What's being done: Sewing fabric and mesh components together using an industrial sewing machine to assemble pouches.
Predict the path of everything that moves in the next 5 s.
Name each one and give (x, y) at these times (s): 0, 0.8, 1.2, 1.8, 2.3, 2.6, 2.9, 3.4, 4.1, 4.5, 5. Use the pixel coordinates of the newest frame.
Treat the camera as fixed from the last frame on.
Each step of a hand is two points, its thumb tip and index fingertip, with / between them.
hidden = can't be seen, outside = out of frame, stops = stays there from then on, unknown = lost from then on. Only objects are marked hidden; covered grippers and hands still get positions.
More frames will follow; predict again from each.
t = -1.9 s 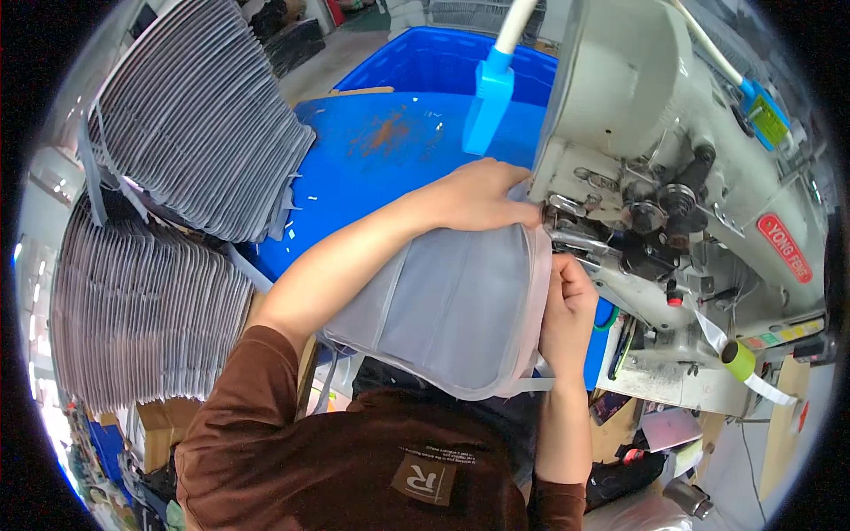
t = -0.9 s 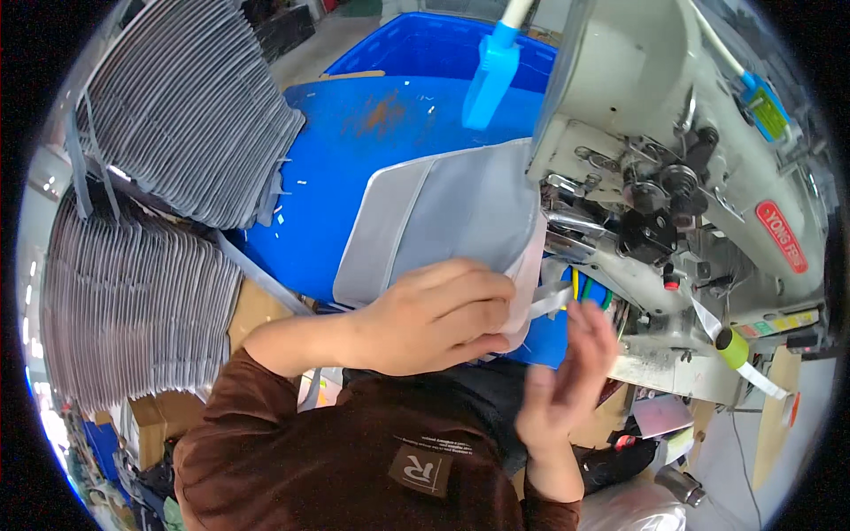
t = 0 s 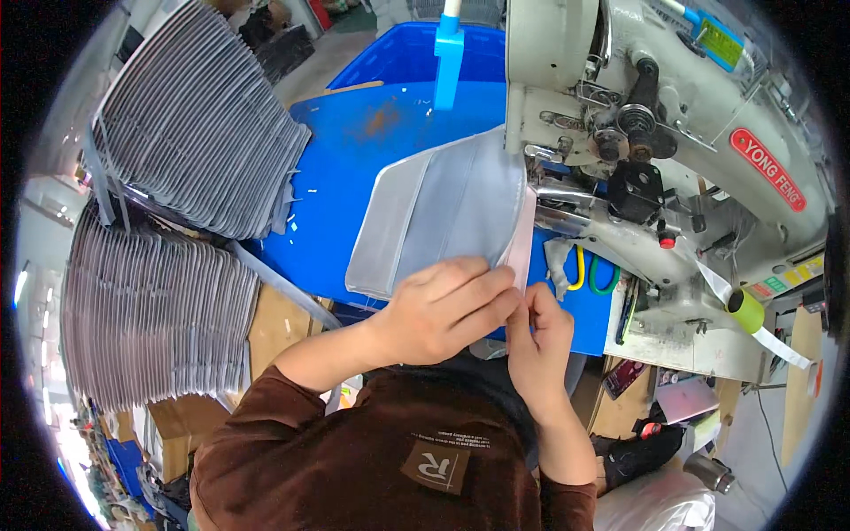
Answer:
gray mesh pouch with pink zipper edge: (445, 223) (449, 177) (447, 162) (453, 163) (446, 173) (445, 171) (435, 172) (420, 216) (456, 300) (458, 299) (464, 296)
left hand: (489, 314)/(510, 290) (514, 245)/(528, 222) (516, 220)/(527, 204) (477, 222)/(481, 212) (496, 237)/(510, 216) (508, 229)/(521, 207) (512, 218)/(522, 203) (508, 216)/(524, 197) (520, 217)/(506, 179) (519, 215)/(530, 160) (524, 220)/(527, 162)
right hand: (512, 298)/(518, 315) (526, 232)/(525, 257) (526, 216)/(520, 235) (501, 223)/(506, 243) (491, 236)/(502, 246) (490, 228)/(503, 234) (494, 224)/(504, 232) (507, 225)/(515, 239) (535, 228)/(531, 226) (533, 234)/(533, 215) (523, 246)/(535, 220)

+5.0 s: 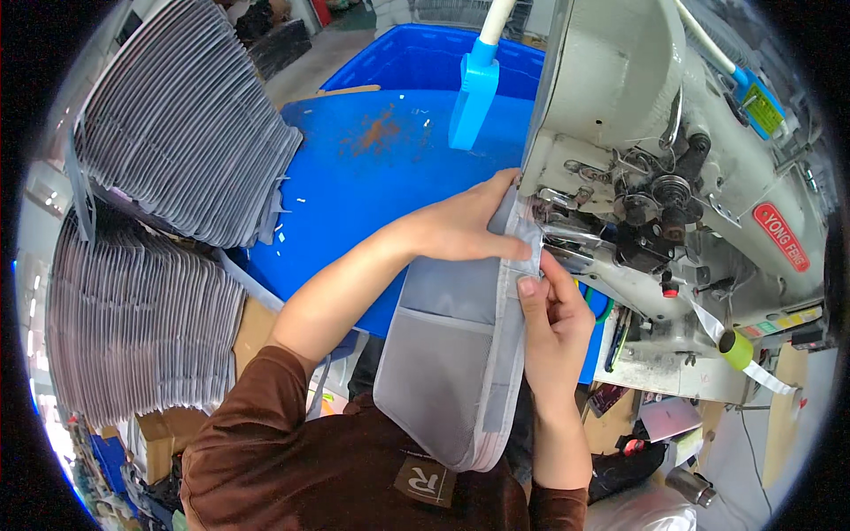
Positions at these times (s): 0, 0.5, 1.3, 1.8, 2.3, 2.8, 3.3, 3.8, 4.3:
gray mesh pouch with pink zipper edge: (458, 327) (460, 319) (460, 301) (465, 297) (460, 293) (460, 287) (463, 266) (472, 223) (481, 214)
left hand: (523, 252)/(528, 188) (525, 244)/(523, 196) (528, 235)/(538, 164) (532, 234)/(544, 160) (510, 278)/(527, 224) (505, 295)/(534, 263) (519, 288)/(513, 214) (530, 246)/(517, 178) (548, 323)/(526, 236)
right hand: (522, 281)/(534, 252) (524, 279)/(544, 244) (531, 269)/(537, 256) (685, 304)/(650, 296) (520, 302)/(534, 269) (526, 298)/(536, 270) (549, 276)/(546, 258) (559, 296)/(555, 285) (514, 328)/(518, 316)

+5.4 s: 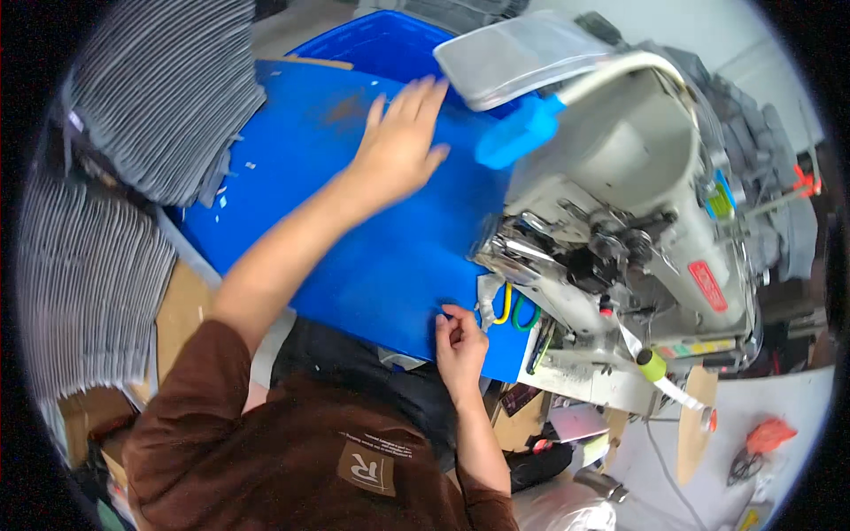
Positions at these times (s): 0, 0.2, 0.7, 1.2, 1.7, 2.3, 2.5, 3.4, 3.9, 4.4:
gray mesh pouch with pink zipper edge: (521, 58) (478, 81) hidden hidden hidden hidden hidden hidden hidden hidden
pink zipper loop strip: hidden hidden hidden hidden outside outside outside (433, 350) (390, 276) (366, 279)
left hand: (437, 154)/(438, 94) (441, 255)/(440, 223) (478, 245)/(473, 238) (410, 495)/(426, 490) (377, 522)/(392, 530) outside outside (399, 317)/(419, 283) (291, 143)/(271, 141) (452, 233)/(451, 208)
right hand: (438, 318)/(445, 311) (465, 322)/(473, 316) (614, 325)/(624, 323) (626, 447)/(634, 451) outside outside unknown

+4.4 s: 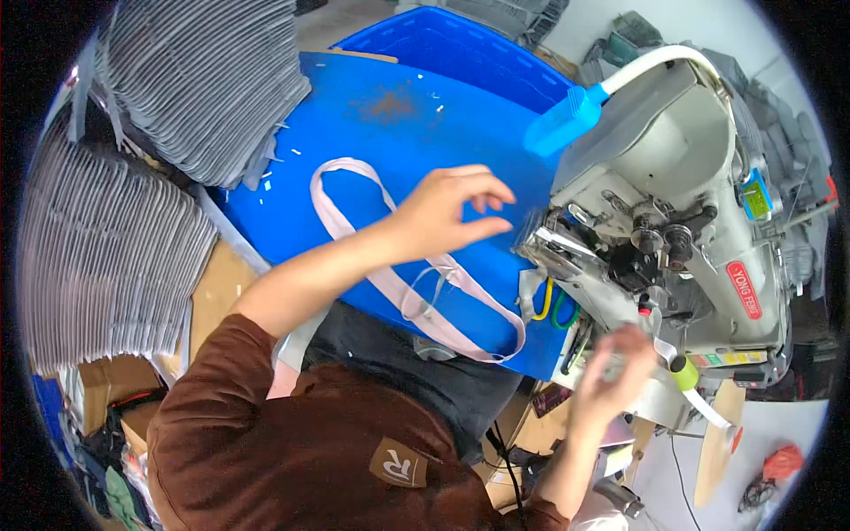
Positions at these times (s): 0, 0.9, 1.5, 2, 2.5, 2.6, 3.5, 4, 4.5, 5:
pink zipper loop strip: (414, 265) (389, 260) (401, 261) (403, 258) (414, 273) (417, 273) hidden hidden hidden hidden
gray mesh pocket panel with pink back: hidden hidden hidden hidden (201, 235) (255, 259) (388, 309) (394, 310) (391, 298) (418, 262)
left hand: (502, 227)/(503, 202) (418, 248)/(428, 236) unknown
right hand: (597, 341)/(613, 329) (460, 277)/(468, 279) (479, 264)/(469, 263) (477, 263)/(470, 258) (490, 265)/(486, 258) (488, 264)/(485, 254) (467, 294)/(462, 268) (470, 302)/(472, 267) (479, 284)/(472, 263) (496, 287)/(492, 286)

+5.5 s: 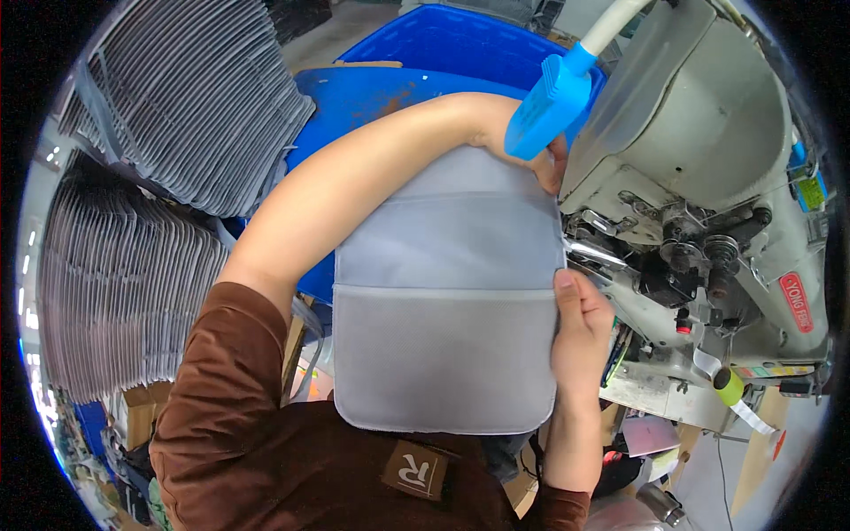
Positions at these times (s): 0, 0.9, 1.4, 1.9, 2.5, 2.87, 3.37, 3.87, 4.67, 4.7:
pink zipper loop strip: hidden hidden (510, 372) (492, 372) (504, 336) (478, 269) (439, 176) (500, 357) (531, 318) (532, 317)
gray mesh pocket panel with pink back: (449, 289) (463, 255) (460, 239) (463, 200) (478, 189) (438, 235) (458, 271) (438, 208) (441, 200) (437, 199)
left hand: (557, 192)/(560, 185) (510, 371)/(550, 302) (487, 352)/(527, 322) (520, 294)/(537, 280) (487, 245)/(534, 228) (549, 309)/(566, 272) (483, 373)/(515, 344) (491, 314)/(529, 293) (479, 261)/(532, 241) (483, 268)/(534, 245)
right hand: (563, 271)/(542, 280) (568, 251)/(546, 278) (541, 317)/(536, 301) (547, 281)/(546, 262) (556, 266)/(551, 271) (556, 269)/(564, 265) (546, 302)/(548, 275) (544, 306)/(546, 277) (556, 288)/(555, 268) (556, 287)/(556, 267)

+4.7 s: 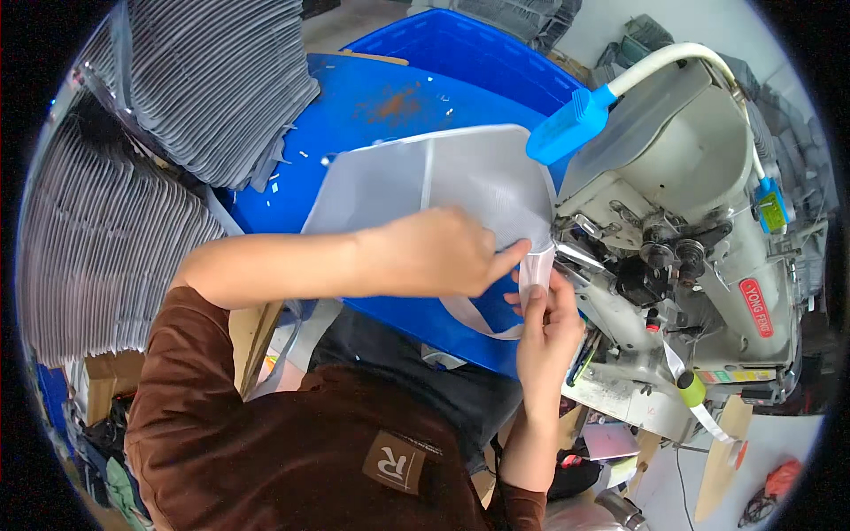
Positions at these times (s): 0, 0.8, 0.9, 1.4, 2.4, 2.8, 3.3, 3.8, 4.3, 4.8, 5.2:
pink zipper loop strip: (511, 312) (357, 267) (359, 266) (408, 277) (507, 298) (509, 281) (499, 295) (488, 308) (477, 321) (520, 275) hidden
gray mesh pocket panel with pink back: (436, 192) (454, 290) (454, 291) (432, 247) (477, 203) (467, 192) (435, 221) (439, 255) (440, 254) (467, 259) (442, 268)
left hand: (471, 261)/(520, 244) (481, 415)/(512, 373) (449, 424)/(478, 393) (450, 383)/(481, 350) (475, 270)/(519, 251) (479, 241)/(521, 222) (509, 290)/(528, 252) (536, 308)/(546, 276) (456, 347)/(461, 304) (455, 339)/(473, 309) (472, 358)/(506, 324)
right hand: (536, 286)/(536, 268) (523, 297)/(529, 271) (527, 296)/(526, 272) (523, 310)/(534, 273) (528, 305)/(538, 274) (540, 278)/(542, 274) (541, 272)/(541, 272) (520, 301)/(529, 285) (436, 352)/(451, 327) (503, 290)/(529, 270) (526, 315)/(526, 292)

